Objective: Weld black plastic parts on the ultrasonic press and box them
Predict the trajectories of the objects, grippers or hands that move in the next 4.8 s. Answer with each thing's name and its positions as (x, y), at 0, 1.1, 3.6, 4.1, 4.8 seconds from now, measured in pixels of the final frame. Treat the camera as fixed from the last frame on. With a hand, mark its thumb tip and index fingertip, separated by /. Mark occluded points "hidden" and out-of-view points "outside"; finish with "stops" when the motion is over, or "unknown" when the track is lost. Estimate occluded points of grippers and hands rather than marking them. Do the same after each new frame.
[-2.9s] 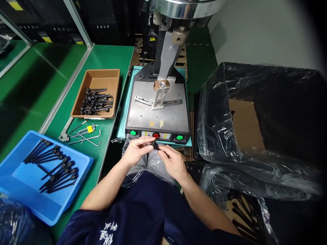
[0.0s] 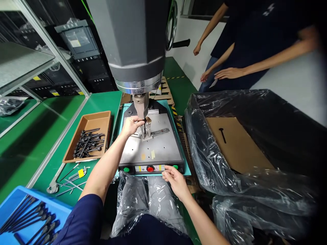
clear plastic film sheet: (148, 204) (148, 204) (148, 204) (148, 204) (156, 167)
left hand: (145, 122)/(144, 122) (142, 116)/(138, 117) unknown
right hand: (165, 171)/(164, 168) (174, 181)/(174, 185) unknown

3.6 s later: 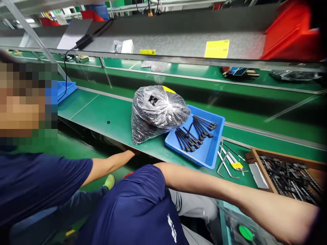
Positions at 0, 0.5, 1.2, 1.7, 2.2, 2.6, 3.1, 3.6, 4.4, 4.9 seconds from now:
clear plastic film sheet: (189, 210) (189, 210) outside outside outside outside outside outside stops

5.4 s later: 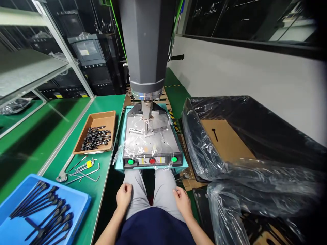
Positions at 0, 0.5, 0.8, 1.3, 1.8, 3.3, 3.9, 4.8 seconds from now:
clear plastic film sheet: (150, 140) (150, 140) (150, 140) (150, 140) (150, 140) (153, 211) stops
left hand: (130, 185)/(129, 190) (130, 184)/(129, 190) (130, 184)/(129, 191) (131, 180)/(129, 186) (135, 124)/(131, 123) (129, 188)/(129, 186) (131, 194)/(129, 194) (138, 178)/(139, 174)
right hand: (175, 189)/(176, 188) (174, 189)/(175, 188) (174, 189)/(175, 188) (178, 183)/(178, 184) (166, 123)/(167, 123) (166, 171)/(167, 172) (172, 171)/(174, 173) (151, 122)/(151, 120)

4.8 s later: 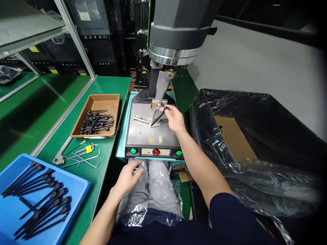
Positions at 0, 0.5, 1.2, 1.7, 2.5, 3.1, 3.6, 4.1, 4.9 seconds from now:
black plastic stick with round head: (159, 116) (157, 168) (153, 167) (153, 166) (152, 164) (150, 163) (151, 164) (150, 161) (150, 159)
left hand: (142, 169)/(142, 165) (149, 159)/(148, 154) (145, 162)/(144, 154) (147, 164)/(145, 154) (148, 162)/(146, 155) (144, 161)/(145, 154) (145, 161)/(145, 152) stops
right hand: (164, 110)/(163, 107) (152, 161)/(148, 150) (152, 168)/(150, 173) (151, 168)/(150, 172) (152, 165)/(149, 170) (149, 168)/(147, 170) (148, 168)/(149, 169) (148, 167)/(151, 169) (152, 165)/(152, 166)

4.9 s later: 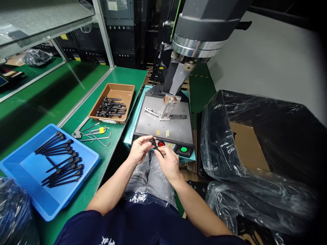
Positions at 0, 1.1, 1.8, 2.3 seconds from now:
black plastic stick with round head: (155, 146) (154, 145) (149, 148) (141, 144)
left hand: (152, 143)/(151, 137) (152, 142)/(152, 136) (148, 142)/(148, 135) (137, 132)/(136, 127)
right hand: (157, 150)/(157, 152) (153, 150)/(158, 151) (149, 148)/(152, 149) (143, 147)/(141, 148)

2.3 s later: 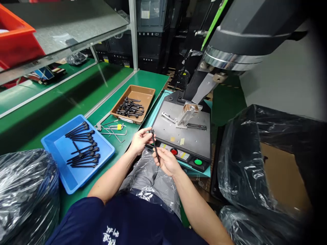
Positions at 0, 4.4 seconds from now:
right hand: (157, 148)/(154, 149) (165, 161)/(162, 161)

